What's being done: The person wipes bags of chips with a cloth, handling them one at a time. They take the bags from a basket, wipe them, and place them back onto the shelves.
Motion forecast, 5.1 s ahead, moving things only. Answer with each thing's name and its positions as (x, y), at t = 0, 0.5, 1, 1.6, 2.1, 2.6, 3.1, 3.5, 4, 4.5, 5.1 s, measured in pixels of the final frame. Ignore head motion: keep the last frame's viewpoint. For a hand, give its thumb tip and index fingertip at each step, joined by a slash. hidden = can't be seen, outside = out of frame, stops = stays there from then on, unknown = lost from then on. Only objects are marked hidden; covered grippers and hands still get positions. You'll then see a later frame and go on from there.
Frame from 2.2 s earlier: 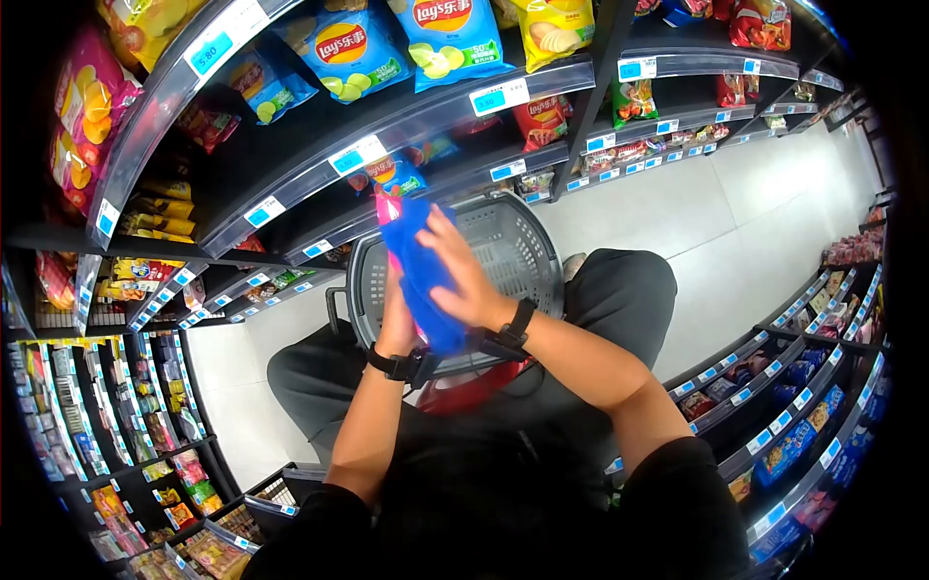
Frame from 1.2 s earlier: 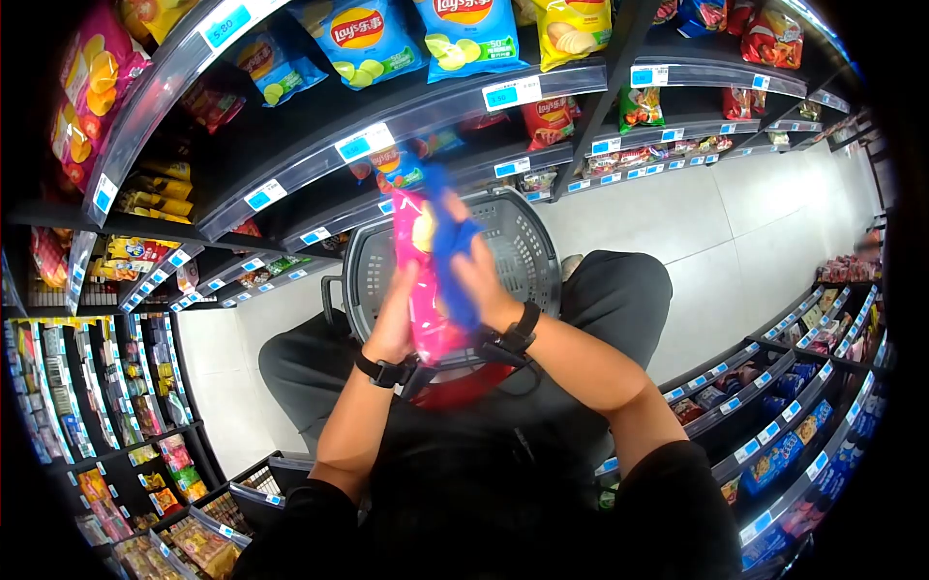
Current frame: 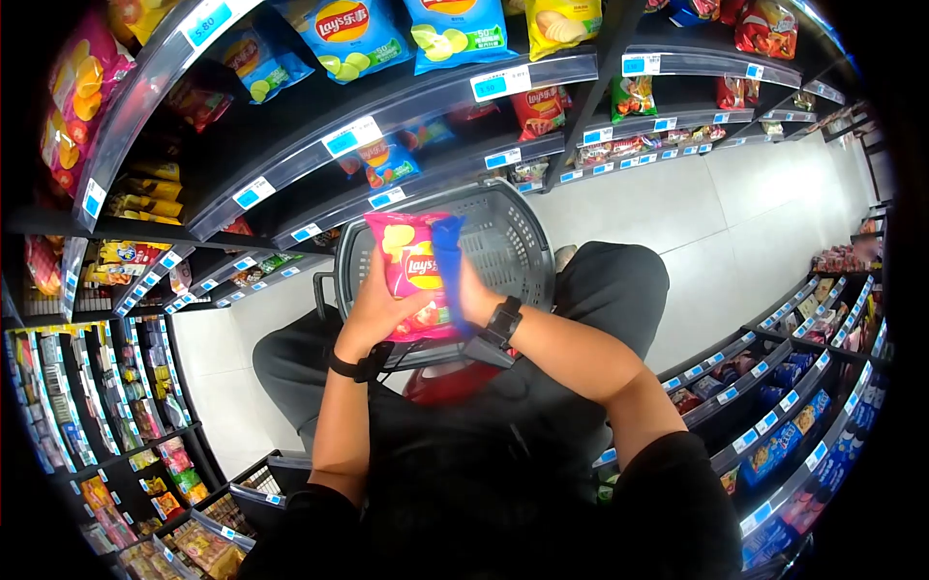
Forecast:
blue cloth: (450, 273) (458, 234) (414, 259) (392, 278) (437, 227) (405, 278) (470, 254) (472, 234) (454, 229) (449, 231) (446, 222)
pink Lay's chip bag: (414, 275) (407, 255) (386, 259) (404, 250) (405, 280) (382, 250) (431, 264) (432, 267) (392, 265) (182, 169) (199, 130)
left hand: (434, 294)/(401, 238) (395, 253)/(363, 223) (370, 243)/(394, 233) (364, 259)/(393, 239) (368, 259)/(399, 240) (372, 250)/(391, 236) (400, 257)/(385, 213) (398, 257)/(432, 253) (365, 279)/(386, 261) (179, 173)/(180, 161) (179, 132)/(178, 125)
right hand: (444, 233)/(415, 240) (451, 204)/(426, 193) (408, 311)/(398, 250) (408, 347)/(366, 309) (432, 233)/(426, 209) (401, 333)/(364, 291) (448, 207)/(419, 204) (452, 208)/(435, 190) (422, 220)/(412, 192) (435, 211)/(418, 187) (448, 190)/(425, 187)

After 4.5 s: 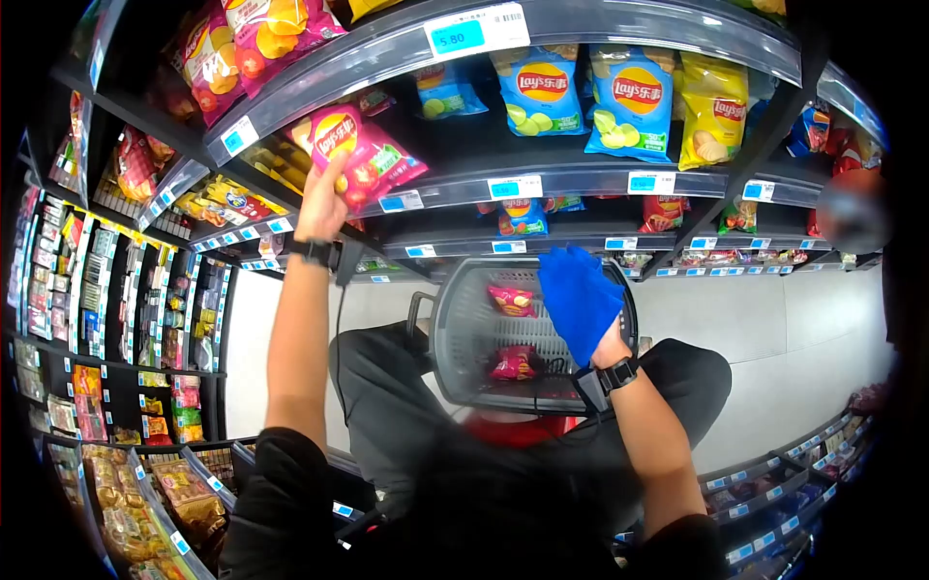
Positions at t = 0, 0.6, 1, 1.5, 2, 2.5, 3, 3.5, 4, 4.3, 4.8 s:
blue cloth: (579, 300) (575, 290) (566, 285) (573, 310) (575, 311) (611, 284) (611, 276) (605, 277) (604, 266) (605, 273) (586, 290)
pink Lay's chip bag: (356, 154) (358, 119) stops
pink Lay's chip bag: (512, 362) (512, 362) (512, 362) (512, 362) (512, 362) (512, 362) (517, 359) (517, 361) (515, 325) (509, 274) (566, 319)
left hand: (342, 154)/(344, 143) (333, 112)/(332, 105) (322, 122)/(321, 115) (561, 320)/(561, 297) (539, 288)/(511, 257) (499, 372)/(498, 368) (497, 367)/(495, 370) (498, 367)/(496, 368) (516, 328)/(509, 329) (482, 286)/(481, 293) (558, 376)/(580, 360)
right hand: (574, 279)/(564, 254) (584, 263)/(563, 253) (584, 254)/(556, 241) (546, 327)/(561, 279) (608, 277)/(574, 273) (646, 264)/(610, 247) (648, 258)/(613, 244) (639, 258)/(608, 247) (642, 245)/(605, 233) (639, 247)/(602, 233) (597, 289)/(556, 281)

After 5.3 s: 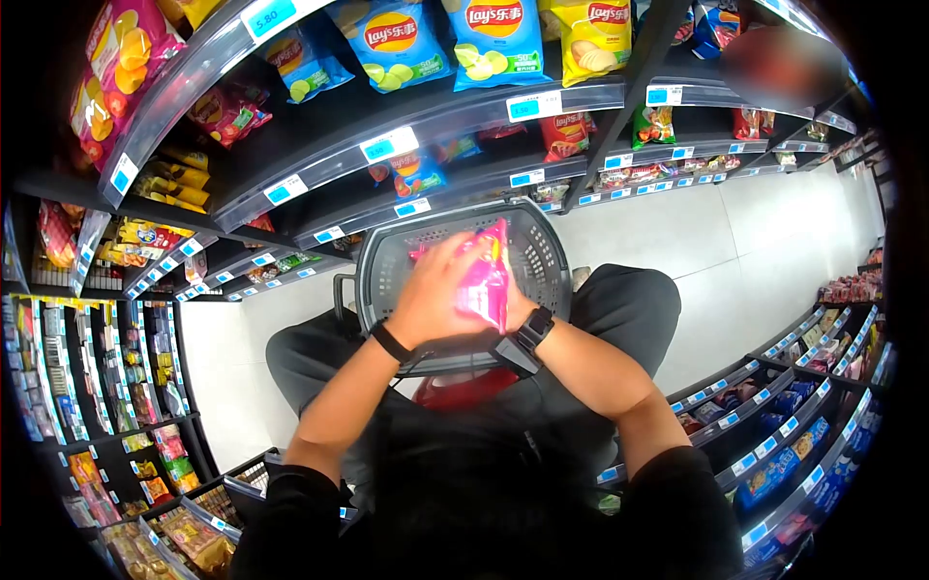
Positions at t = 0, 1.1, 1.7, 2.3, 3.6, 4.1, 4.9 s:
blue cloth: hidden (414, 289) (457, 248) (475, 244) (422, 284) stops
pink Lay's chip bag: (476, 275) (382, 297) (449, 306) (392, 294) (390, 256) (398, 255) (419, 307)
left hand: (486, 317)/(485, 244) (367, 273)/(409, 253) (464, 318)/(454, 275) (356, 274)/(402, 258) (360, 265)/(388, 244) (384, 278)/(415, 265) (426, 297)/(422, 264)
right hand: (488, 246)/(450, 252) (432, 350)/(400, 310) (462, 237)/(442, 227) (496, 208)/(454, 205) (431, 293)/(425, 241) (426, 349)/(390, 312) (430, 306)/(415, 248)

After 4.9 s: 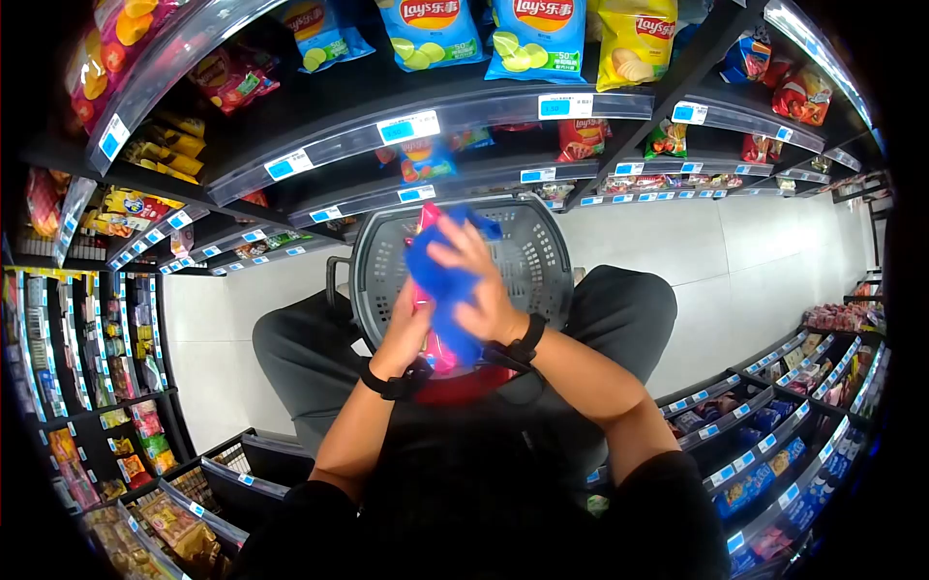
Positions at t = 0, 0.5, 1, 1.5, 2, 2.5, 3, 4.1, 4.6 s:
blue cloth: (447, 283) (465, 247) (502, 240) (504, 242) (505, 233) (495, 234) (481, 231) (556, 208) (562, 205)
pink Lay's chip bag: (431, 304) (484, 306) (469, 309) (199, 144) (225, 111) stops
left hand: (437, 294)/(433, 258) (476, 332)/(463, 257) (460, 316)/(463, 280) (197, 148)/(193, 134) (206, 102)/(197, 101) (317, 210)/(317, 193) (508, 262)/(497, 258) (421, 261)/(424, 255) (424, 259)/(424, 254)
right hand: (448, 306)/(436, 243) (500, 237)/(461, 244) (535, 218)/(480, 207) (477, 231)/(474, 221) (523, 201)/(490, 196) (514, 195)/(477, 195) (509, 216)/(467, 230) (575, 192)/(547, 173) (589, 197)/(558, 182)

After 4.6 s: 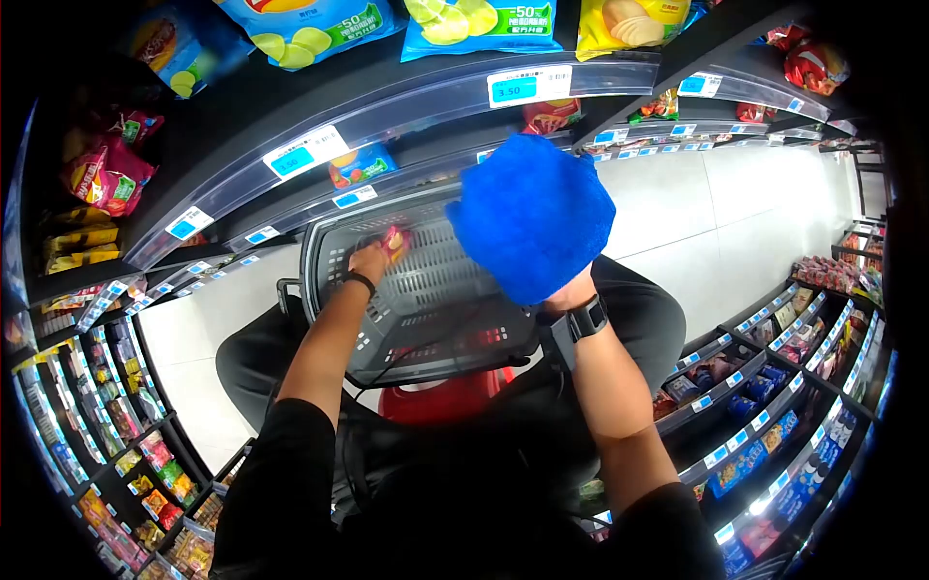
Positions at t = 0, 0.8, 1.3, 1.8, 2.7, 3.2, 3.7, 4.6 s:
blue cloth: (531, 217) (474, 268) (473, 277) (412, 391) (370, 380) (429, 338) (402, 400) (477, 305)
pink Lay's chip bag: (392, 244) (335, 329) (469, 408) (446, 387) (344, 310) (379, 386) (390, 440) (445, 424)
left hand: (380, 261)/(379, 253) (315, 337)/(310, 334) (476, 441)/(478, 436) (431, 403)/(428, 315) (328, 319)/(379, 291) (387, 362)/(319, 309) (399, 406)/(388, 330) (455, 401)/(403, 341)
right hand: (568, 206)/(525, 184) (455, 253)/(429, 229) (472, 271)/(413, 290) (441, 281)/(393, 307) (380, 432)/(340, 382) (396, 346)/(396, 283) (418, 411)/(392, 319) (464, 291)/(411, 285)

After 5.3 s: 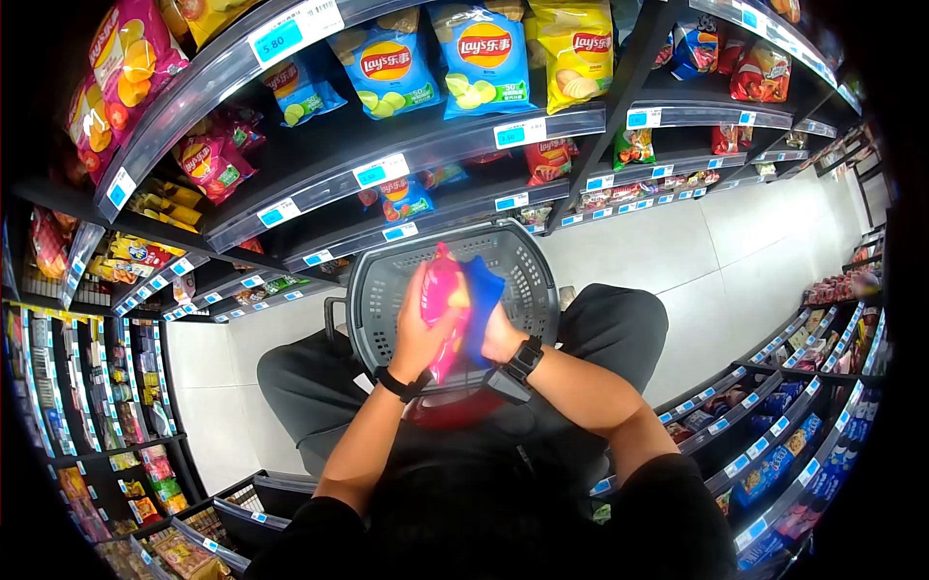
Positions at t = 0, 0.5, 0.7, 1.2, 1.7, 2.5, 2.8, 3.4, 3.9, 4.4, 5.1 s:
blue cloth: (482, 304) (491, 280) (481, 274) (479, 274) (478, 273) (470, 300) (463, 308) (465, 263) (428, 271) (408, 321) (473, 275)
pink Lay's chip bag: (444, 309) (458, 309) (442, 302) (419, 301) (389, 291) (421, 288) (415, 293) (402, 295) (411, 302) (393, 279) (443, 310)
left hand: (456, 310)/(428, 265) (466, 328)/(449, 281) (453, 311)/(417, 273) (427, 297)/(412, 274) (355, 292)/(381, 277) (428, 315)/(386, 261) (435, 301)/(387, 263) (361, 284)/(406, 276) (393, 299)/(415, 280) (377, 300)/(409, 279) (437, 296)/(417, 255)
right hand: (475, 270)/(442, 279) (490, 251)/(458, 246) (487, 249)/(460, 235) (488, 244)/(468, 243) (505, 236)/(462, 242) (467, 254)/(423, 274) (453, 271)/(420, 284) (456, 268)/(439, 242) (429, 291)/(429, 240) (426, 372)/(396, 308) (446, 285)/(446, 264)

